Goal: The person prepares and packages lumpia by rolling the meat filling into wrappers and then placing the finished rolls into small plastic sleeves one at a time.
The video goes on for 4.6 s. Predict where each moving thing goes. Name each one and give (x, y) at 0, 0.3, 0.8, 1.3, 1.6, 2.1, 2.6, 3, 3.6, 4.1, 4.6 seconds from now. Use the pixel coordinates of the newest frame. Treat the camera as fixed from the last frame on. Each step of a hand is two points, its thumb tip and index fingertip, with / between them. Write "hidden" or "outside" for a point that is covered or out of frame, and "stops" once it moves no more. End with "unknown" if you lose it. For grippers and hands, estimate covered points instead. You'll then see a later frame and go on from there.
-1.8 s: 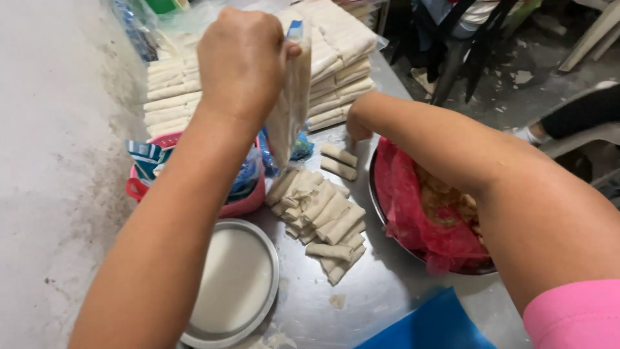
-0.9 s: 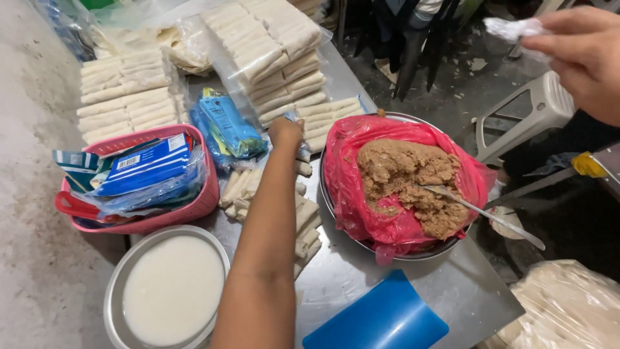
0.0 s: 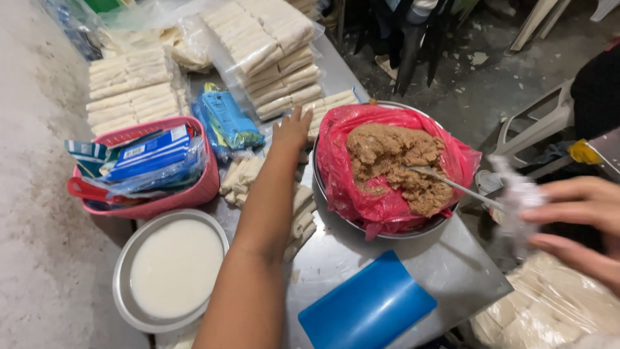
clear plastic pack of lumpia: (327, 110) (321, 121) stops
crumpled clear plastic scrap: (515, 202) (350, 197) (256, 140) (287, 130) stops
blue plastic sheet: (366, 305) (366, 305) (366, 305) (370, 314) (369, 311) (371, 310) (371, 310) (371, 310) (371, 310) (377, 304) (358, 282)
lumpia roll: hidden hidden hidden hidden hidden (338, 255) (318, 258) (276, 183) (288, 198) (343, 299) (342, 269)
left hand: (315, 139)/(311, 110) (259, 86)/(254, 91) (145, 143)/(164, 136) (289, 191)/(282, 184) (267, 176)/(258, 171) (246, 154)/(247, 154) (255, 148)/(250, 143) (237, 147)/(239, 145) (291, 205)/(285, 187) (331, 307)/(327, 297) (330, 269)/(328, 263)
right hand: (538, 245)/(526, 214) (369, 195)/(349, 184) (283, 138)/(253, 135) (375, 293)/(370, 283) (358, 263)/(353, 260) (345, 261)/(340, 242) (326, 260)/(317, 244) (282, 180)/(274, 174) (291, 197)/(287, 187) (370, 292)/(371, 282) (342, 271)/(336, 257)

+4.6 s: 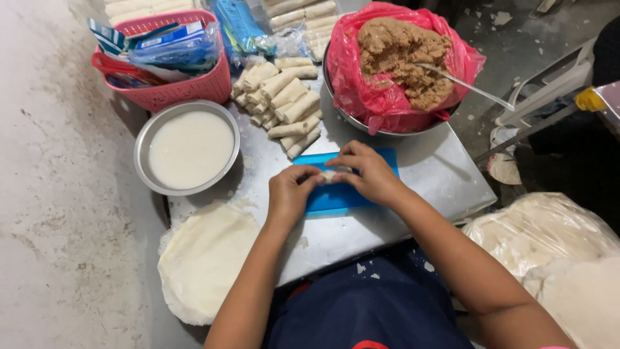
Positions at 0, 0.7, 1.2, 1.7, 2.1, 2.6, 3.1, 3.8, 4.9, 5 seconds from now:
blue plastic sheet: (346, 182) (363, 181) stops
lumpia roll: (332, 176) (343, 177) (342, 180) (346, 187) (336, 139) (316, 146) (308, 148) (307, 145) (330, 185) (331, 186)
lumpia roll: hidden hidden (302, 108) (302, 108) (307, 119) (310, 138) (302, 141) (299, 138) (327, 177) (325, 177)
left hand: (321, 177)/(320, 173) (295, 119)/(288, 108) (301, 150)/(289, 143) (279, 98)/(272, 88) (295, 125)/(292, 111) (311, 155)/(299, 131) (300, 152)/(290, 136) (301, 155)/(284, 130) (324, 183)/(322, 173) (306, 161)/(307, 159)
right hand: (332, 176)/(328, 164) (341, 174)/(338, 167) (338, 178)/(334, 172) (341, 185)/(337, 180) (331, 140)/(332, 132) (317, 143)/(317, 141) (311, 136)/(305, 112) (314, 148)/(314, 130) (340, 181)/(333, 170) (340, 181)/(334, 170)

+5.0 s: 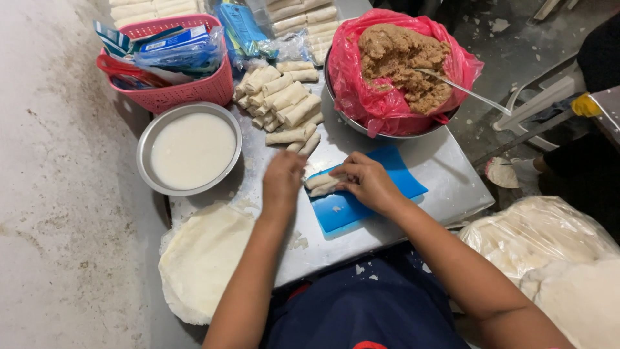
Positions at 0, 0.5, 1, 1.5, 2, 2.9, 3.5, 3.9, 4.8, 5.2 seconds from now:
lumpia roll: (328, 189) (325, 187) (322, 186) (325, 187) (327, 186) (318, 187) (312, 186) (307, 190) (307, 191) (312, 190)
lumpia roll: (323, 180) (320, 178) (319, 178) (322, 179) (321, 178) (320, 177) (312, 177) (305, 180) (304, 182) (310, 179)
lumpia roll: (298, 142) (298, 142) (298, 142) (299, 149) (332, 162) (347, 170) (343, 172) hidden hidden hidden
lumpia roll: (309, 146) (309, 146) (306, 149) (302, 157) (338, 169) (349, 179) (348, 180) hidden hidden (350, 180)
lumpia roll: (285, 137) (285, 137) (285, 137) (285, 137) (285, 137) (285, 137) (285, 137) (285, 137) (283, 154) (326, 160)
left hand: (304, 165)/(305, 162) (299, 125)/(293, 114) (299, 162)/(291, 151) (296, 165)/(287, 149) (329, 180)/(321, 147) (321, 188)/(335, 170) (323, 191)/(315, 158) (300, 192)/(297, 190) (285, 165)/(290, 158) (322, 168)/(319, 159)
right hand: (338, 185)/(332, 173) (334, 184)/(329, 172) (333, 184)/(328, 173) (339, 182)/(332, 163) (344, 174)/(340, 152) (364, 181)/(358, 170) (363, 182)/(356, 167) (323, 188)/(323, 183) (321, 187)/(317, 185) (324, 162)/(317, 149)

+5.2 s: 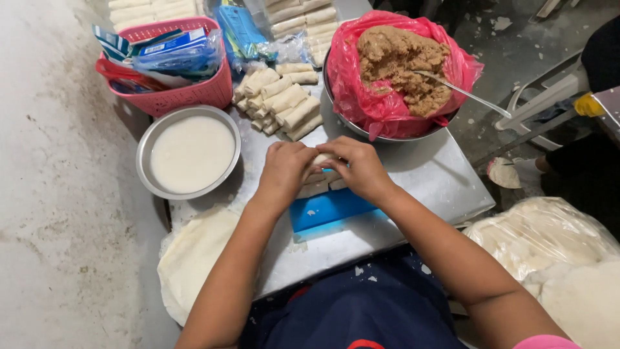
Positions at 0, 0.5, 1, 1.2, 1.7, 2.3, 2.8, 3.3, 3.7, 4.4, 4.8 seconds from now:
lumpia roll: (323, 159) (352, 165) (339, 178) (358, 175) (355, 195) stops
lumpia roll: hidden (303, 111) (333, 168) (354, 168) (352, 187) (351, 186) hidden hidden hidden hidden hidden
lumpia roll: hidden hidden hidden hidden (284, 98) (286, 98) (314, 137) (341, 171) (357, 185) (318, 171) (315, 176)
lumpia roll: hidden hidden hidden hidden hidden hidden hidden (277, 86) (273, 86) (315, 159) (314, 170)
left hand: (321, 166)/(318, 158) (294, 116)/(290, 106) (329, 183)/(320, 159) (351, 184)/(343, 164) (334, 177)/(337, 164) (289, 109)/(278, 108) (308, 151)/(300, 133) (336, 184)/(334, 169) (270, 102)/(261, 89) (295, 167)/(297, 159) (314, 183)/(305, 162)
right hand: (322, 161)/(315, 148) (364, 167)/(361, 153) (353, 178)/(351, 160) (363, 179)/(359, 157) (359, 198)/(361, 176) (366, 205)/(358, 164) (331, 168)/(328, 155) (343, 173)/(342, 155) (360, 191)/(361, 172) (332, 168)/(329, 157) (328, 178)/(324, 155)

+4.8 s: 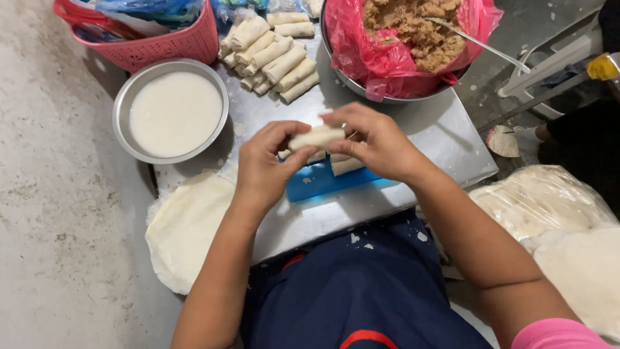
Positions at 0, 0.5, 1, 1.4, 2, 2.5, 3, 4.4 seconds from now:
lumpia roll: (316, 141) (305, 176) (310, 176) (308, 173) (313, 174) stops
lumpia roll: (316, 133) (307, 166) stops
lumpia roll: hidden hidden hidden (271, 52) (272, 53) (333, 121) (357, 146) (378, 179)
lumpia roll: hidden hidden hidden hidden hidden (259, 46) (278, 49) (373, 170)
left hand: (315, 149)/(305, 126) (298, 158)/(304, 148) (306, 165)/(302, 141) (315, 182)/(303, 138) (279, 66)/(268, 58) (315, 140)/(322, 125) (272, 65)/(264, 49) (356, 159)/(361, 143)
right hand: (330, 144)/(326, 119) (316, 178)/(314, 164) (325, 170)/(326, 165) (321, 171)/(322, 168) (323, 181)/(322, 163) (333, 133)/(334, 107) (359, 154)/(357, 138) (375, 178)/(374, 164)

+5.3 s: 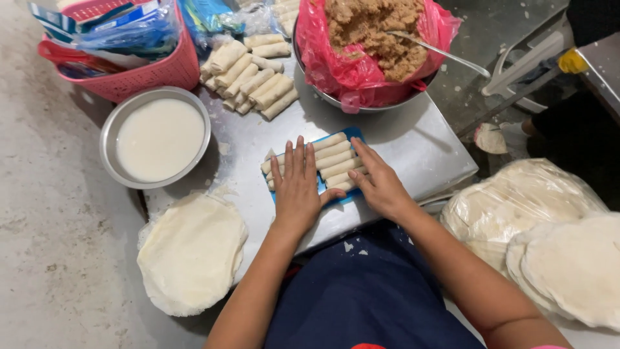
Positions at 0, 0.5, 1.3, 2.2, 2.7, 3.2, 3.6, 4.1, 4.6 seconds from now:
lumpia roll: (339, 169) (339, 169) (339, 169) (339, 169) (339, 169) (339, 169) (339, 169) (339, 169) (326, 166)
lumpia roll: (345, 186) (345, 186) (345, 186) (345, 186) (345, 186) (345, 186) (345, 186) (345, 186) (332, 184)
lumpia roll: (342, 178) (342, 178) (342, 178) (342, 178) (342, 178) (342, 178) (342, 178) (342, 178) (329, 176)
lumpia roll: (271, 50) (271, 50) hidden (365, 178) (309, 150) (305, 147) (322, 162) (301, 195) (305, 196)
lumpia roll: (264, 40) (264, 40) hidden hidden (298, 128) (293, 136) (311, 155) (295, 184) (297, 187)
left hand: (348, 192)/(310, 145) (346, 189)/(315, 146) (281, 47)/(282, 42) (280, 38)/(281, 39) (275, 135)/(277, 128) (283, 153)/(277, 132) (293, 182)/(284, 148) (295, 176)/(292, 149) (253, 159)/(256, 140)
right hand: (352, 170)/(351, 138) (345, 175)/(342, 140) (385, 151)/(378, 135) (373, 177)/(365, 166) (314, 146)/(311, 134) (305, 148)/(303, 121) (324, 163)/(318, 147) (305, 191)/(305, 183) (335, 154)/(331, 131)

